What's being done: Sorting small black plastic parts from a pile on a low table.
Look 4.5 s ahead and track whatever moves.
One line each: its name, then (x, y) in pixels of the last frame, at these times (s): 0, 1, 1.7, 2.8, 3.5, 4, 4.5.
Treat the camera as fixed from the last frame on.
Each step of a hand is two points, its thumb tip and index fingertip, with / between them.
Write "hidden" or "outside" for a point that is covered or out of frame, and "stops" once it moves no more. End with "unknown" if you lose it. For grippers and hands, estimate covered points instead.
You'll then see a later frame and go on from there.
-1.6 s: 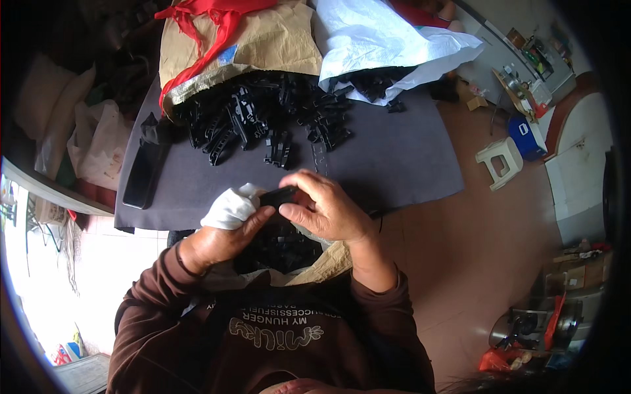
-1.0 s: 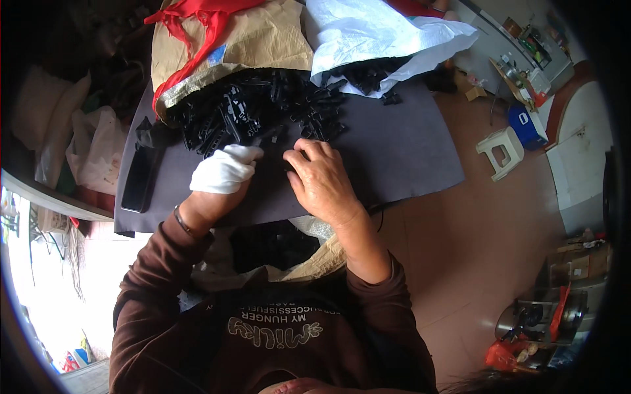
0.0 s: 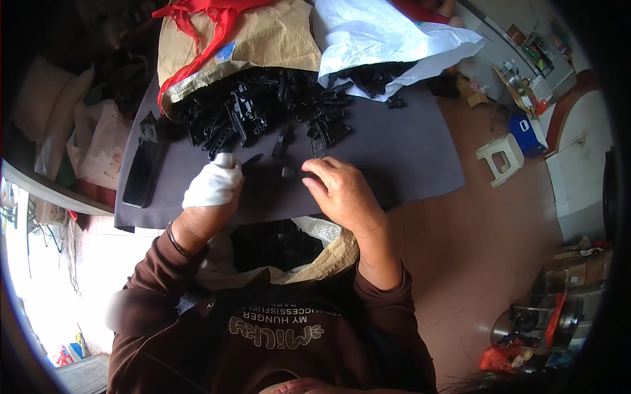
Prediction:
long black plastic part: (248, 162) (278, 203) (273, 209) hidden hidden hidden hidden
small black plastic clip: (293, 173) (294, 198) (290, 206) hidden hidden hidden hidden
long black plastic part: (282, 141) (282, 141) (282, 141) (269, 161) (281, 197) (274, 194) hidden
small black plastic clip: hidden hidden hidden (282, 184) (301, 189) (290, 190) hidden
left hand: (242, 177)/(238, 173) (276, 216)/(267, 221) (272, 219)/(266, 197) (257, 182)/(264, 173) (281, 210)/(274, 208) (275, 210)/(268, 204) (219, 158)/(217, 148)
right hand: (309, 180)/(306, 169) (284, 188)/(290, 182) (286, 216)/(291, 199) (294, 180)/(289, 175) (290, 178)/(298, 169) (277, 202)/(285, 191) (323, 158)/(326, 144)

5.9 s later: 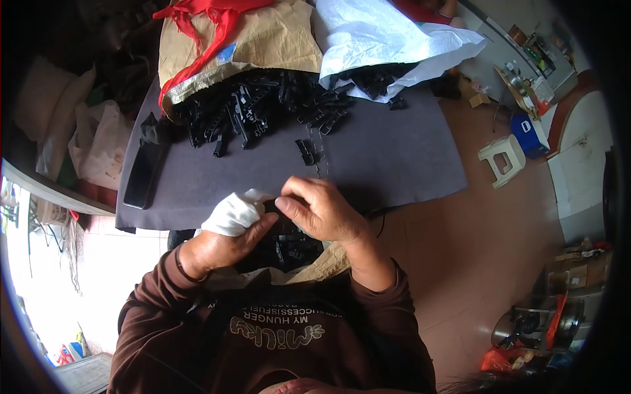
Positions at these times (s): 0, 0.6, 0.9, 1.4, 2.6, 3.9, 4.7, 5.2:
small black plastic clip: (307, 152) (307, 152) (300, 158) (310, 156) (282, 194) hidden hidden hidden
long black plastic part: (221, 143) (221, 143) (227, 149) (238, 159) (260, 170) hidden hidden hidden
bunch of black plastic parts: hidden hidden hidden hidden hidden (297, 108) (291, 113) (281, 148)
left hand: (276, 220)/(270, 217) (229, 162)/(217, 150) (222, 158)/(221, 156) (224, 171)/(226, 167) (245, 188)/(252, 175) (259, 177)/(257, 160) (236, 176)/(232, 175) (239, 164)/(236, 164)
right hand: (279, 196)/(292, 200) (284, 182)/(296, 165) (301, 173)/(303, 161) (314, 176)/(306, 160) (295, 188)/(298, 185) (331, 152)/(331, 134) (282, 116)/(294, 96) (344, 125)/(346, 112)

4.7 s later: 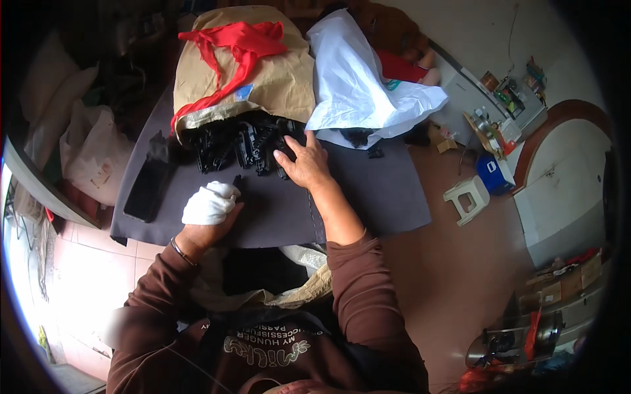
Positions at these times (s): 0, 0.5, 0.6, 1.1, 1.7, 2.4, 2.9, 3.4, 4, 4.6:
long black plastic part: (238, 183) hidden hidden hidden hidden (236, 180) (240, 202) (253, 219) (271, 234) (275, 252)
bunch of black plastic parts: (286, 153) (281, 181) stops
handful of small black clips: hidden hidden hidden hidden (343, 160) (350, 175) stops
small black plastic clip: hidden hidden hidden hidden hidden hidden hidden (320, 201) (287, 241) hidden
left hand: (234, 203)/(232, 201) (239, 192)/(236, 192) (237, 196)/(234, 195) (232, 218)/(230, 217) (232, 207)/(233, 202) (225, 188)/(229, 176) (226, 211)/(234, 200) (245, 233)/(257, 222) (260, 254)/(267, 243) (279, 264)/(282, 250)
right hand: (277, 154)/(287, 138) (331, 167)/(332, 156) (355, 160)/(355, 151) (360, 92)/(366, 80) (327, 131)/(338, 115) (327, 210)/(328, 197) (316, 191)/(320, 176) (318, 207)/(318, 196) (278, 246)/(282, 238) (281, 227)/(286, 236)

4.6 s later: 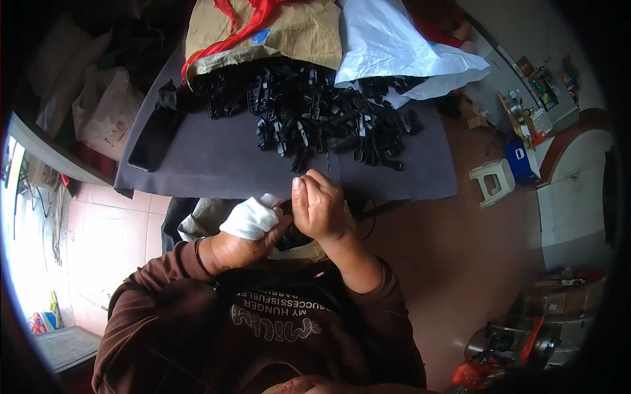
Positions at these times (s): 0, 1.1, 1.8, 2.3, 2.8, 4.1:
long black plastic part: hidden (252, 128) (279, 170) (283, 197) (279, 182) hidden
small black plastic clip: hidden (310, 153) (286, 186) (291, 182) (295, 179) hidden
left hand: (288, 221)/(293, 206) (245, 142)/(245, 134) (264, 189)/(274, 184) (280, 210)/(275, 203) (279, 194)/(278, 184) (261, 188)/(266, 176)
right hand: (293, 180)/(298, 191) (305, 174)/(306, 162) (291, 185)/(296, 185) (295, 175)/(300, 176) (294, 185)/(297, 177) (287, 179)/(289, 169)

